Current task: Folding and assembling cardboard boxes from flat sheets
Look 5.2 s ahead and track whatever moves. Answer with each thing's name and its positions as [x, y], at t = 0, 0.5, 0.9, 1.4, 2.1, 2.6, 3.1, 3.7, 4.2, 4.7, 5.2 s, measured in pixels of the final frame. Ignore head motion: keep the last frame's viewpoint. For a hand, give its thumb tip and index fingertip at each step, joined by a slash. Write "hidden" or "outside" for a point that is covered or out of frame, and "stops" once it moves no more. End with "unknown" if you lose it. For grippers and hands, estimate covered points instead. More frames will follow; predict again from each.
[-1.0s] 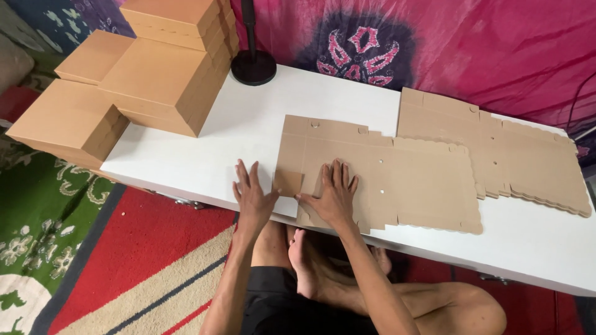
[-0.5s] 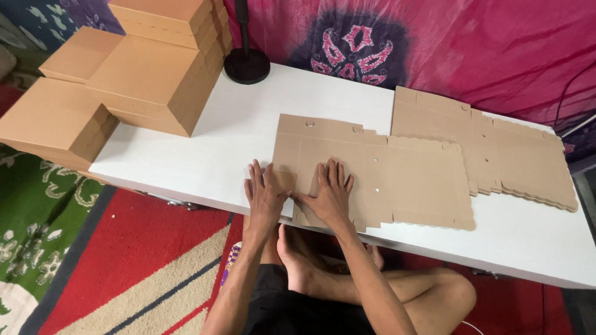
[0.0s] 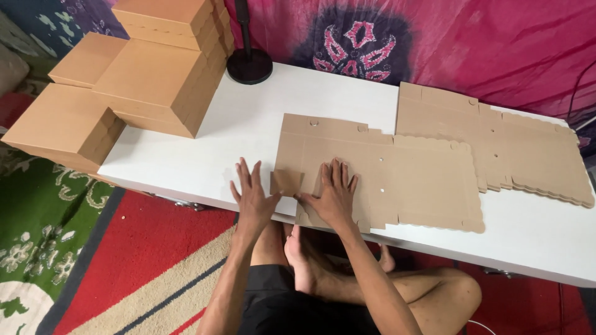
left hand: [282, 194]/[259, 162] [293, 194]/[280, 166] [268, 193]/[244, 161] [290, 200]/[283, 171] [265, 194]/[242, 162] [293, 193]/[274, 163] [289, 191]/[267, 160] [278, 189]/[259, 159] [271, 193]/[248, 161] [293, 194]/[276, 163] [269, 190]/[248, 162]

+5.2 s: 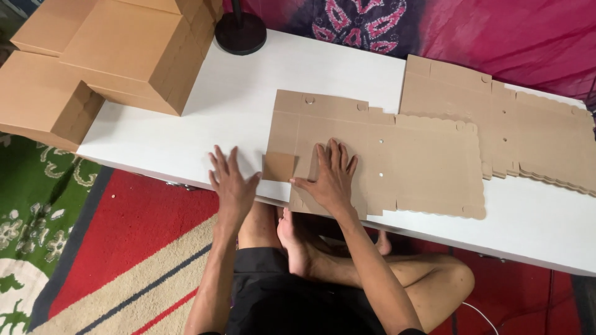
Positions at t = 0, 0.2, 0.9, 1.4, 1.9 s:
left hand: [260, 176]/[236, 146] [284, 181]/[263, 148] [261, 180]/[231, 147] [260, 182]/[243, 149] [276, 178]/[263, 142]
right hand: [291, 181]/[318, 146] [291, 181]/[316, 145] [260, 177]/[281, 140] [282, 183]/[301, 148] [286, 182]/[302, 152]

